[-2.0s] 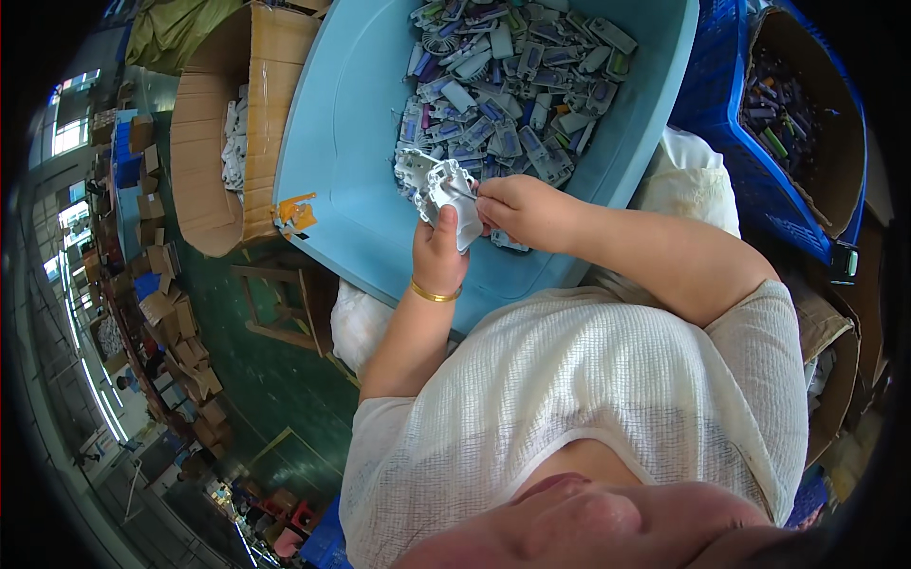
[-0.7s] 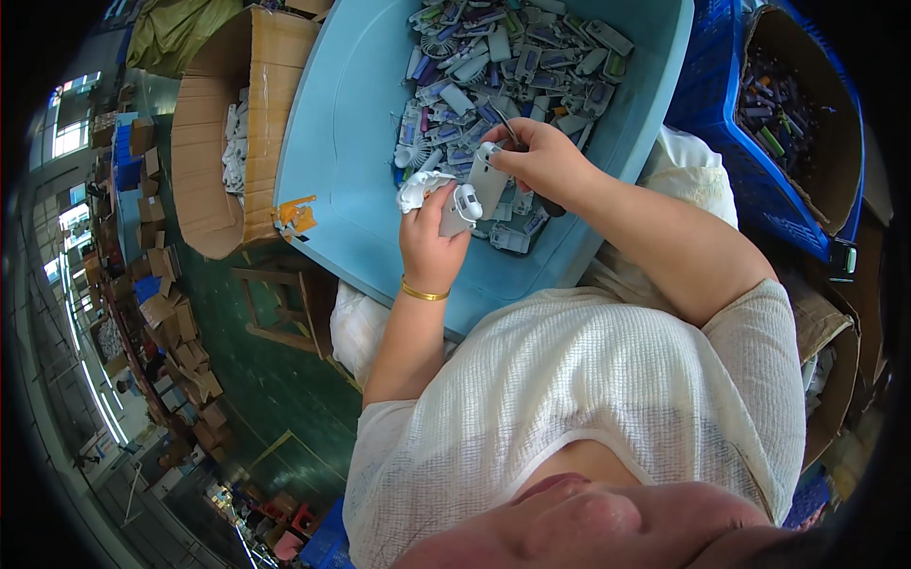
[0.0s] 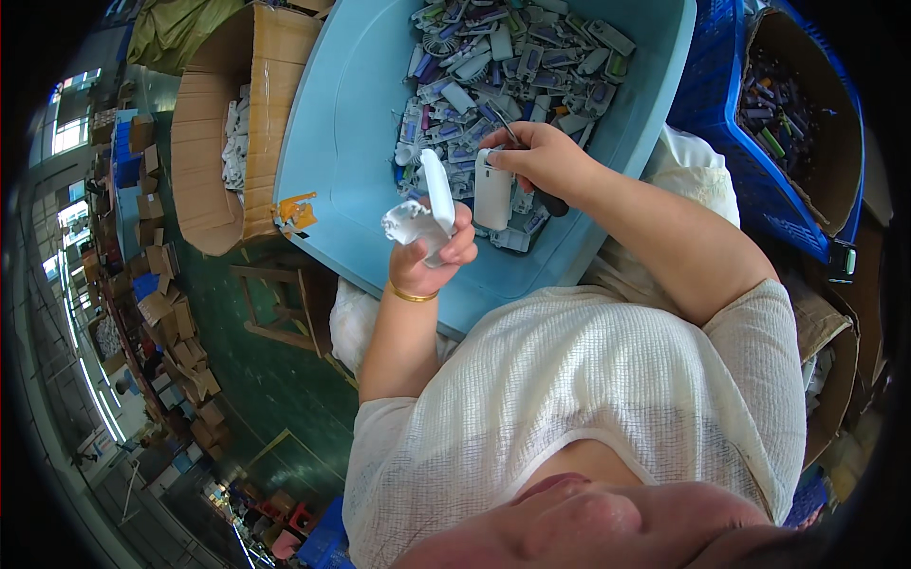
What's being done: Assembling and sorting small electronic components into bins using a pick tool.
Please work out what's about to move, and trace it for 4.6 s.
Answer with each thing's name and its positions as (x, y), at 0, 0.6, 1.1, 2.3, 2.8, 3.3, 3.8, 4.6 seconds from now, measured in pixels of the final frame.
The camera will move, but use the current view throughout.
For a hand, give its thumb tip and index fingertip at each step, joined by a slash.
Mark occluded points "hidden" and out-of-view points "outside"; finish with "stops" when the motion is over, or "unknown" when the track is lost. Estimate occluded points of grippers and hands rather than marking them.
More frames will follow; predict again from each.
black-handled pick tool: (530, 165) (528, 170) (528, 167) hidden hidden (617, 119) (577, 149) (715, 158)
white plastic casing: (437, 191) (368, 277) (404, 191) (760, 179) hidden hidden hidden hidden
white plastic casing: (413, 228) (327, 311) (414, 250) (721, 260) hidden hidden hidden hidden
left hand: (417, 246)/(444, 206) (329, 333)/(373, 293) (419, 254)/(426, 228) (723, 248)/(712, 230) (817, 315)/(839, 306) (497, 186)/(489, 178) (522, 218)/(514, 202) (472, 154)/(472, 149)
right hand: (493, 158)/(486, 150) (494, 165)/(490, 158) (493, 166)/(491, 159) (506, 78)/(496, 82) (556, 69)/(545, 64) (611, 86)/(592, 72) (578, 118)/(554, 113) (718, 124)/(709, 97)

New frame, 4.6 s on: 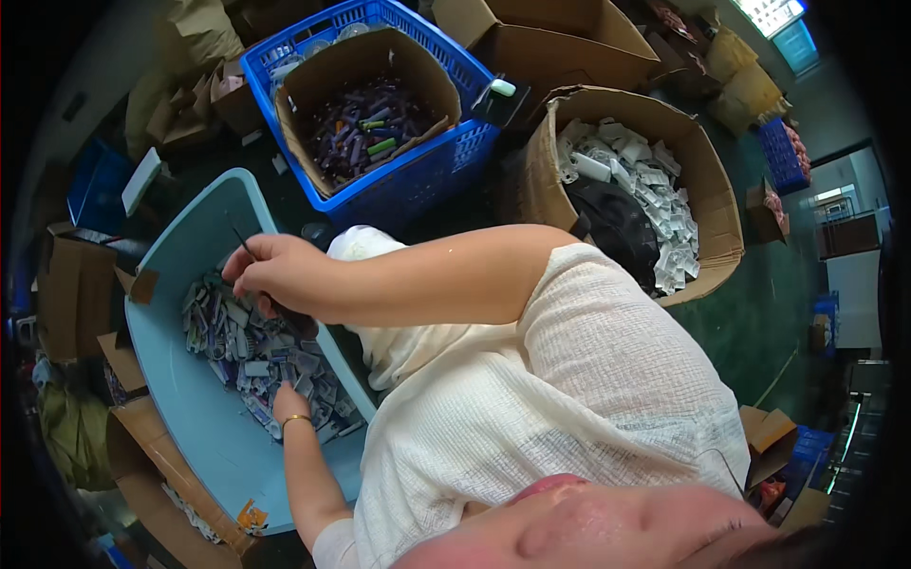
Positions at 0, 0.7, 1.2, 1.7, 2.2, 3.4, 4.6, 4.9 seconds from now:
black-handled pick tool: (273, 287) (566, 125) (653, 97) (656, 117) (614, 133) (318, 407) (338, 417) (338, 423)
white plastic casing: hidden (298, 472) (326, 456) (318, 445) (328, 440) (273, 456) (294, 450) (292, 456)
green plastic piece: hidden hidden (639, 127) (631, 154) (625, 180) hidden hidden hidden
left hand: (292, 392)/(291, 389) (269, 460)/(262, 453) (289, 433)/(289, 421) (302, 431)/(292, 416) (309, 428)/(303, 415) (284, 427)/(254, 435) (288, 449)/(302, 425) (284, 455)/(296, 429)
right hand: (246, 284)/(236, 277) (595, 148)/(605, 154) (646, 94)/(644, 97) (639, 110)/(636, 113) (606, 138)/(608, 136) (321, 413)/(319, 412) (305, 403)/(318, 412) (308, 420)/(323, 426)

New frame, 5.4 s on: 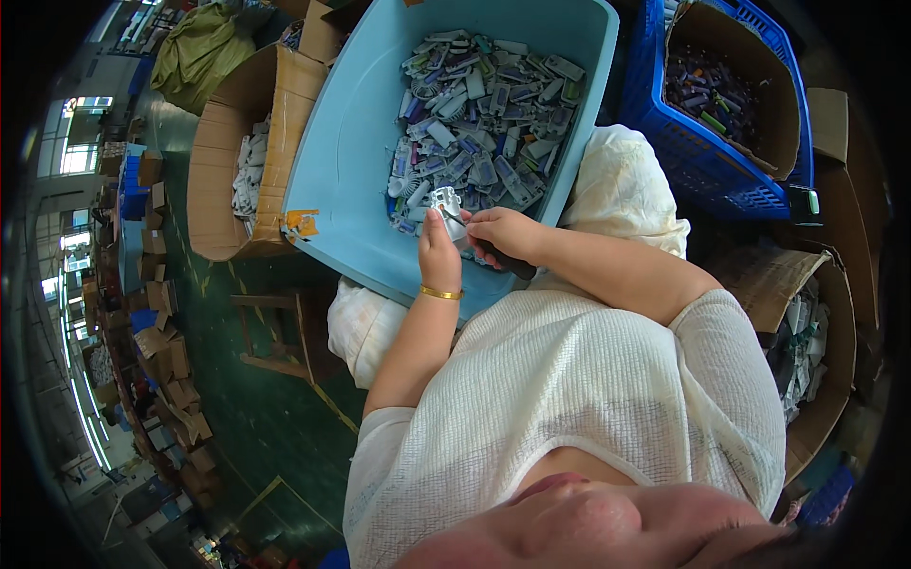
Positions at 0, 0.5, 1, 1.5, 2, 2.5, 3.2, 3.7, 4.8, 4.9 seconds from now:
black-handled pick tool: (491, 248) (501, 229) (481, 219) (511, 191) (552, 155) (541, 172) (534, 186) (524, 186) (485, 215) (485, 214)
white plastic casing: (448, 215) (438, 211) (443, 175) (874, 368) hidden hidden hidden hidden hidden hidden
white plastic casing: hidden hidden hidden hidden hidden hidden (480, 180) (479, 184) (456, 205) (457, 206)
left hand: (426, 211)/(459, 210) (421, 204)/(438, 198) (405, 175)/(415, 171) (738, 191)/(751, 154) (456, 216)/(455, 214) (495, 270)/(499, 263) (481, 193)/(487, 184) (469, 211)/(459, 175) (431, 195)/(463, 192) (433, 196)/(465, 194)
right hand: (467, 231)/(473, 247) (484, 194)/(480, 207) (468, 192)/(463, 199) (475, 180)/(469, 190) (554, 127)/(546, 128) (541, 146)/(532, 149) (508, 162)/(506, 159) (499, 173)/(498, 171) (481, 214)/(488, 231) (481, 212)/(487, 229)

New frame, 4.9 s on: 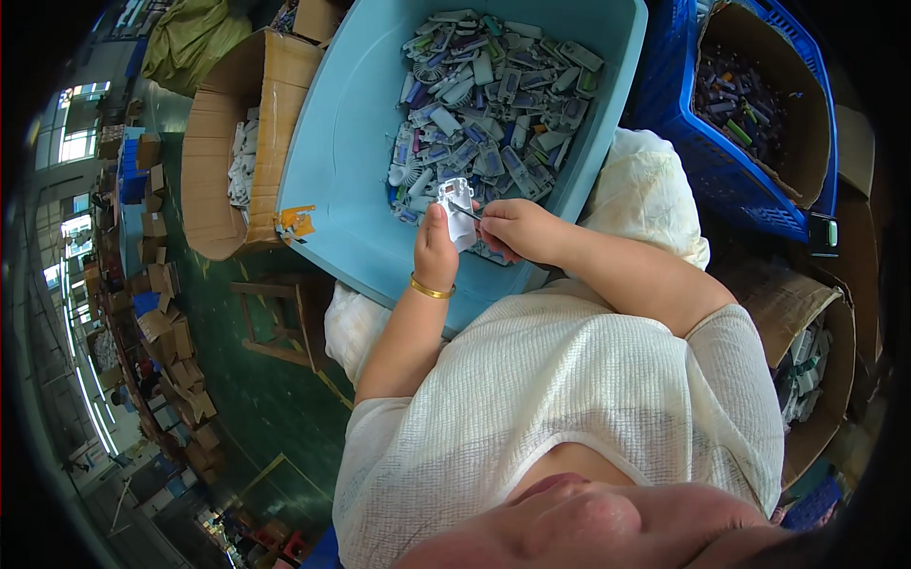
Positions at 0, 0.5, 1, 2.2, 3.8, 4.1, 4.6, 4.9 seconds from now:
black-handled pick tool: (487, 223) (513, 210) (501, 223) (550, 194) (483, 239) (482, 241) (471, 219) (484, 243)
white plastic casing: (457, 213) (441, 212) (427, 194) hidden hidden hidden hidden hidden
white plastic casing: hidden hidden hidden hidden (432, 206) (441, 211) (446, 224) (442, 217)
left hand: (431, 203)/(467, 199) (413, 202)/(451, 197) (414, 187)/(431, 177) (439, 215)/(433, 203) (402, 188)/(427, 174) (416, 190)/(440, 178) (409, 198)/(440, 197) (411, 196)/(440, 190)
right hand: (483, 222)/(489, 239) (496, 182)/(495, 202) (488, 195)/(483, 204) (543, 161)/(537, 170) (480, 245)/(486, 259) (482, 249)/(487, 263) (472, 231)/(477, 232) (491, 249)/(497, 254)

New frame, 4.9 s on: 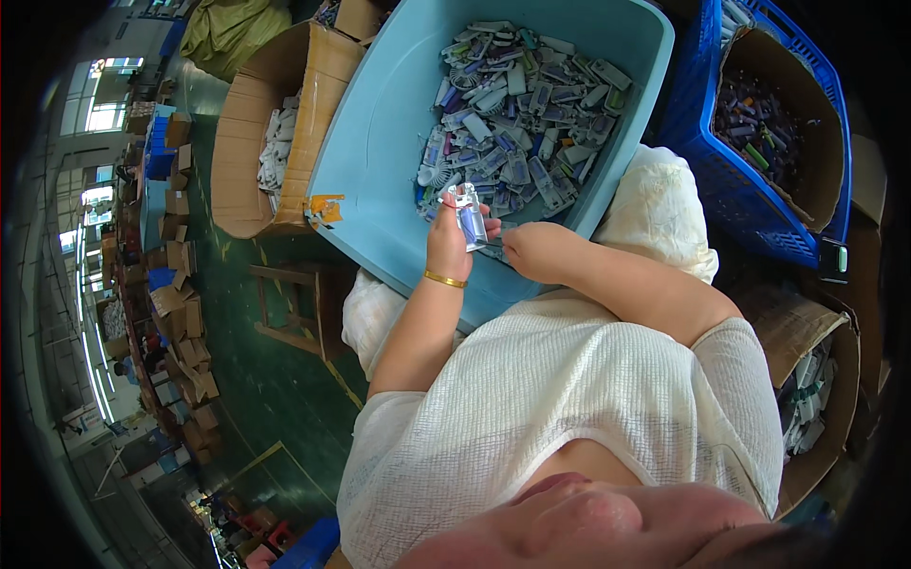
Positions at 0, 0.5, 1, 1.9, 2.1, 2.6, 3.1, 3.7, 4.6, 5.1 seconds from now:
black-handled pick tool: (507, 245) (502, 246) (508, 248) (527, 216) (536, 200) (509, 233) (605, 182) (565, 173) (558, 207) (555, 208)
white plastic casing: (468, 216) (473, 219) (494, 218) (514, 242) (512, 246) (478, 241) (412, 227) (470, 219) hidden hidden
purple battery: (468, 223) (471, 221) (487, 223) (517, 225) (515, 221) (551, 178) (589, 133) hidden hidden hidden
left hand: (441, 194)/(468, 191) (447, 195)/(475, 195) (478, 202)/(502, 207) (496, 208)/(524, 219) (486, 214)/(517, 219) (464, 224)/(474, 215) (391, 209)/(408, 206) (459, 206)/(477, 202) (496, 195)/(488, 186) (485, 192)/(484, 164)
right hand: (512, 251)/(518, 257) (500, 240)/(507, 244) (510, 258)/(496, 242) (516, 215)/(520, 209) (521, 197)/(524, 204) (498, 247)/(500, 231) (597, 133)/(590, 137) (561, 141)/(558, 114) (540, 186)/(530, 180) (535, 196)/(528, 195)

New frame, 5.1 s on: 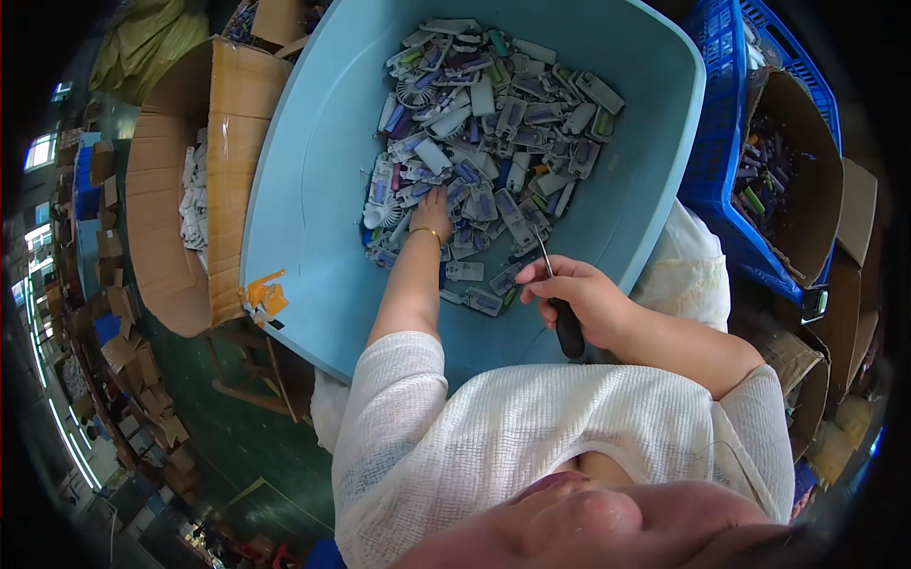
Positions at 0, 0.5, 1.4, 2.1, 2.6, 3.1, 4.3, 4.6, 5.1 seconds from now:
black-handled pick tool: (559, 302) (547, 300) (521, 313) (486, 311) (492, 321) (494, 335) (595, 237) (738, 185) (600, 206)
white plastic casing: hidden hidden (450, 292) (444, 295) (449, 292) (470, 308) (437, 297) (426, 289) (173, 228)
purple battery: hidden hidden (453, 300) (444, 304) (447, 292) hidden (556, 205) hidden hidden
left hand: (446, 222)/(443, 188) (458, 223)/(449, 214) (418, 273)/(449, 249) (408, 284)/(421, 241) (413, 271)/(437, 239) (450, 279)/(478, 265) (423, 277)/(435, 264) (413, 273)/(441, 269) (184, 250)/(207, 219)
right hand: (536, 286)/(526, 281) (525, 287)/(517, 281) (491, 307)/(490, 306) (490, 318)/(491, 312) (484, 323)/(487, 322) (496, 345)/(481, 328) (584, 202)/(576, 192) (732, 162)/(769, 148) (579, 211)/(576, 174)

